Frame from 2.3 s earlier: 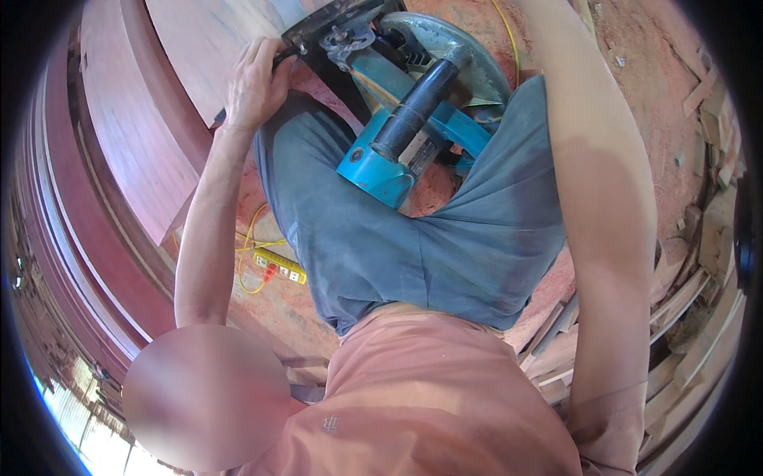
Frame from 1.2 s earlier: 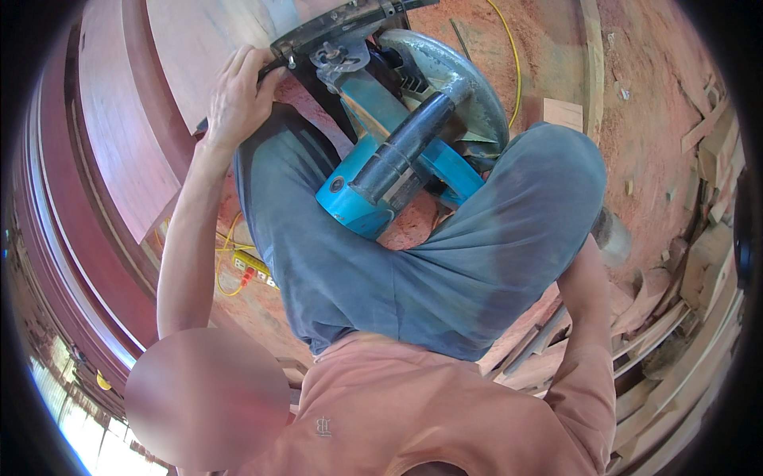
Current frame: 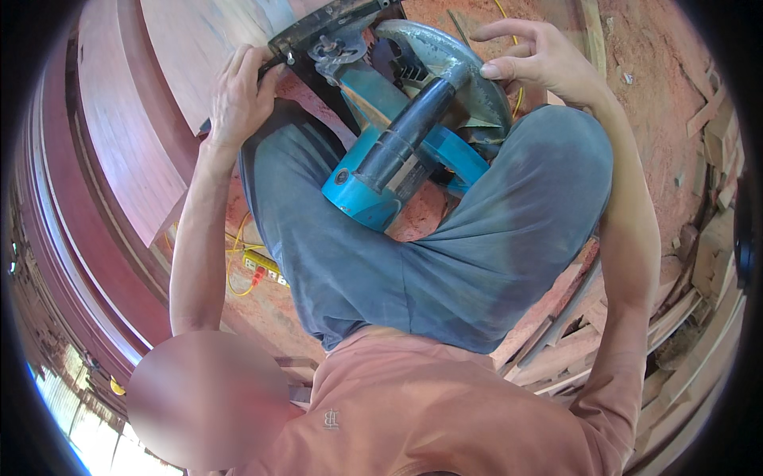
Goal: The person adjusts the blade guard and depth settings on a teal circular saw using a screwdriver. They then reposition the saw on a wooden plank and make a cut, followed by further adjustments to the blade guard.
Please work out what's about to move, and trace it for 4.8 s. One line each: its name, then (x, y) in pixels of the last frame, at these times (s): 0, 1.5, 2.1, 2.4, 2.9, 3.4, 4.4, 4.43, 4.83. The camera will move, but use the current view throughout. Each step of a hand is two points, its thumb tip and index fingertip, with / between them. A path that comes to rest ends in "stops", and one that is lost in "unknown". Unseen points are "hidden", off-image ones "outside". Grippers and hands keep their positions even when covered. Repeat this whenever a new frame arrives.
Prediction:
right hand: (486, 74)/(477, 40) (484, 93)/(480, 62) (488, 95)/(479, 66) (489, 94)/(481, 65) (491, 95)/(482, 68) (488, 97)/(481, 67) (495, 85)/(485, 74) (496, 80)/(487, 75) (491, 78)/(490, 81)

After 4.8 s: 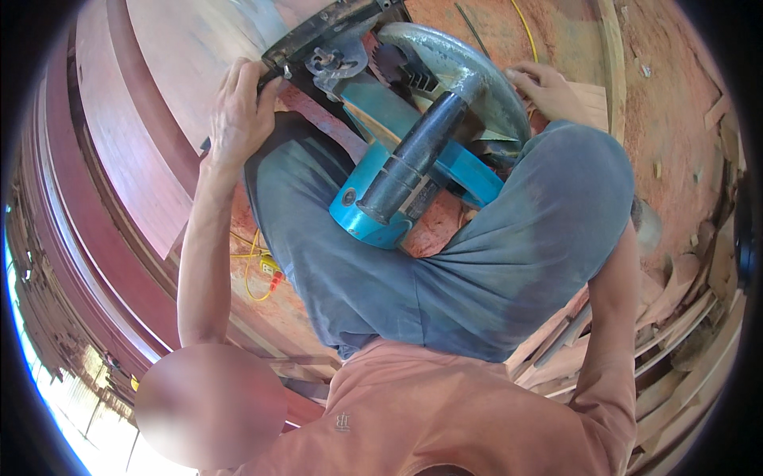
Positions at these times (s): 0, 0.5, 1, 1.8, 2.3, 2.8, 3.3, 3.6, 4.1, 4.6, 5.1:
teal circular saw: (410, 125) (413, 120) (425, 118) (428, 110) (427, 112) (426, 113) (427, 114) (428, 115) (427, 113) (419, 124) (422, 125)
long screwdriver with yellow and black handle: (475, 33) (479, 31) (676, 148) (235, 287) (246, 277) (242, 284) (217, 286) (248, 275) (249, 267) (351, 229) (336, 232)
left hand: (276, 78)/(266, 73) (285, 78)/(272, 71) (292, 75)/(281, 66) (299, 69)/(288, 57) (296, 69)/(287, 59) (294, 69)/(286, 60) (297, 69)/(287, 56) (297, 68)/(288, 58) (296, 70)/(287, 59) (293, 81)/(285, 72) (292, 80)/(281, 72)
right hand: (505, 75)/(505, 77) (517, 84)/(524, 76) (677, 261)/(697, 180) (418, 332)/(398, 286) (413, 324)/(386, 281) (394, 314)/(365, 274) (397, 329)/(389, 284) (412, 329)/(448, 271) (401, 310)/(391, 256) (408, 339)/(411, 280) (387, 315)/(399, 268)

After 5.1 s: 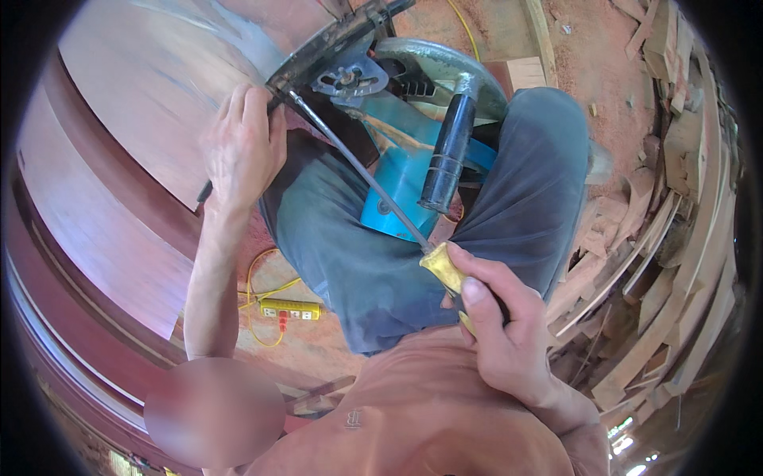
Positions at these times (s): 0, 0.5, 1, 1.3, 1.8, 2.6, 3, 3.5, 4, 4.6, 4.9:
teal circular saw: (412, 129) (412, 130) (400, 120) (438, 149) (396, 123) (393, 128) (402, 129) (454, 132) (449, 114) (452, 110) (455, 107)
long screwdriver with yellow and black handle: (416, 236) (411, 243) (446, 254) (341, 346) (113, 262) stops
left hand: (276, 109)/(266, 102) (275, 114)/(266, 108) (266, 103)/(246, 84) (296, 273)/(347, 257) (106, 239)/(103, 251) (407, 228)/(347, 196) (421, 215)/(356, 192) (359, 231)/(325, 223) (294, 208)/(291, 205) (288, 187)/(277, 190) (286, 191)/(280, 186)
right hand: (464, 292)/(451, 253) (460, 317)/(452, 259) (455, 296)/(460, 230) (379, 351)/(363, 298) (462, 173)/(471, 139) (462, 202)/(464, 173) (450, 186)/(450, 169) (501, 209)/(493, 180) (499, 181)/(498, 161) (496, 165)/(491, 146) (500, 167)/(497, 148)

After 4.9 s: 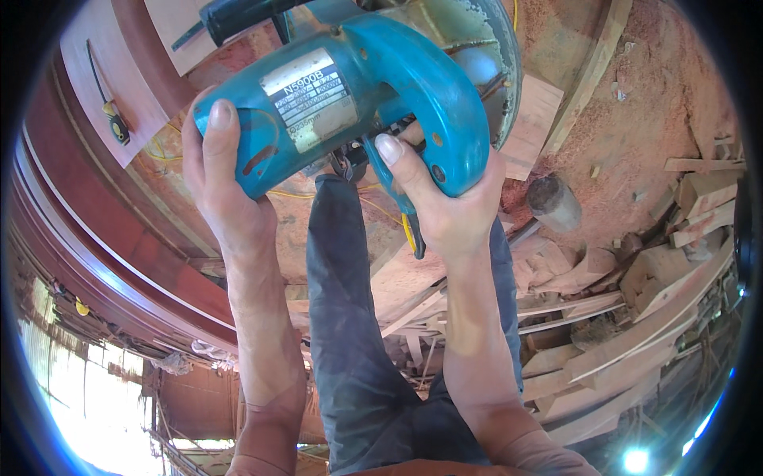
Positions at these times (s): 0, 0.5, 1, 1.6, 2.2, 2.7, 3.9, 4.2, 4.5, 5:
teal circular saw: (364, 83) (358, 72) (354, 69) (349, 55) (349, 43) (345, 29) (339, 35) (337, 32) (326, 31) (337, 24)
left hand: (213, 102)/(231, 87) (206, 99)/(226, 85) (198, 96)/(221, 81) (193, 85)/(219, 71) (192, 76)/(217, 65) (192, 62)/(213, 55) outside outside outside (180, 50)/(212, 55)
right hand: (383, 145)/(398, 130) (378, 145)/(395, 130) (379, 141)/(394, 120) (375, 131)/(393, 107) (374, 117)/(390, 94) (370, 102)/(385, 92) (393, 107)/(410, 86) (391, 107)/(405, 89) (380, 100)/(395, 87) (361, 85)/(379, 77)

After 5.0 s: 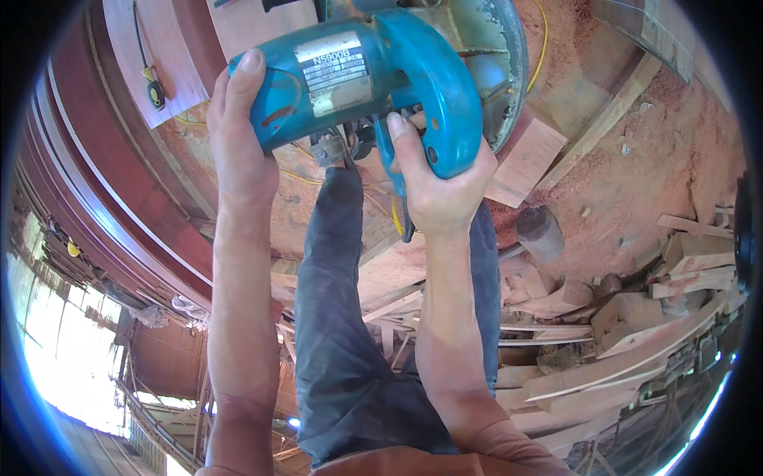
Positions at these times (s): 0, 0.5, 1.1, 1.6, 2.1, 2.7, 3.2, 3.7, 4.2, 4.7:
teal circular saw: (384, 69) (382, 60) (380, 47) (381, 40) (378, 31) (377, 25) (376, 20) (375, 11) (372, 6) (371, 2)
left hand: (248, 56)/(269, 57) (240, 49)/(264, 51) (235, 40)/(261, 42) (235, 34)/(260, 38) (231, 29)/(258, 32) (230, 22)/(258, 28) (229, 19)/(258, 23) (228, 11)/(255, 15) (226, 7)/(252, 12) (221, 8)/(249, 12)
right hand: (392, 122)/(407, 117) (391, 114)/(405, 111) (394, 102)/(410, 97) (393, 97)/(409, 94) (396, 87)/(407, 85) (395, 81)/(408, 78) (391, 78)/(406, 73) (390, 68)/(406, 64) (389, 63)/(406, 60) (391, 60)/(401, 55)

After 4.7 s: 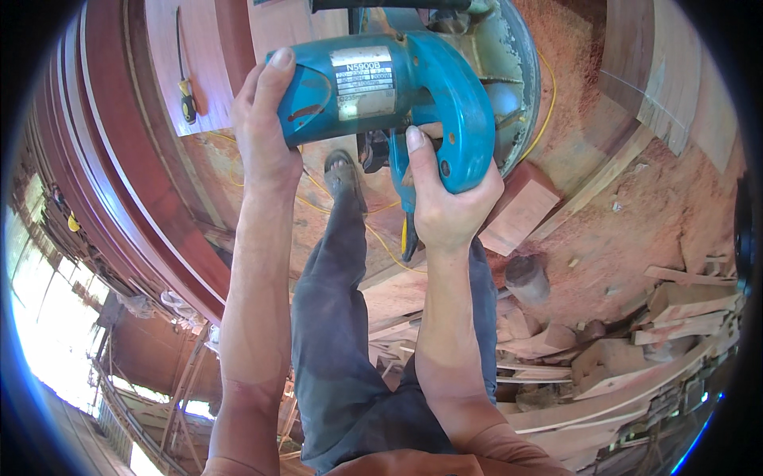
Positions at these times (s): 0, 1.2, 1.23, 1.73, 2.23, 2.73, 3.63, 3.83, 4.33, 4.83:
teal circular saw: (405, 77) (408, 68) (407, 67) (408, 64) (407, 59) (408, 53) (412, 46) (415, 44) stops
left hand: (275, 56)/(296, 59) (272, 49)/(296, 54) (271, 50)/(295, 54) (270, 46)/(294, 53) (268, 41)/(291, 47) (265, 34)/(289, 40) (261, 26)/(286, 38) (262, 26)/(287, 38) (268, 22)/(292, 35) (283, 19)/(297, 27)
right hand: (414, 134)/(424, 130) (414, 133)/(429, 126) (415, 131)/(428, 127) (413, 134)/(431, 124) (413, 129)/(432, 119) (412, 123)/(433, 111) (409, 108)/(427, 114) (410, 106)/(431, 114) (417, 101)/(438, 99) (425, 101)/(444, 91)

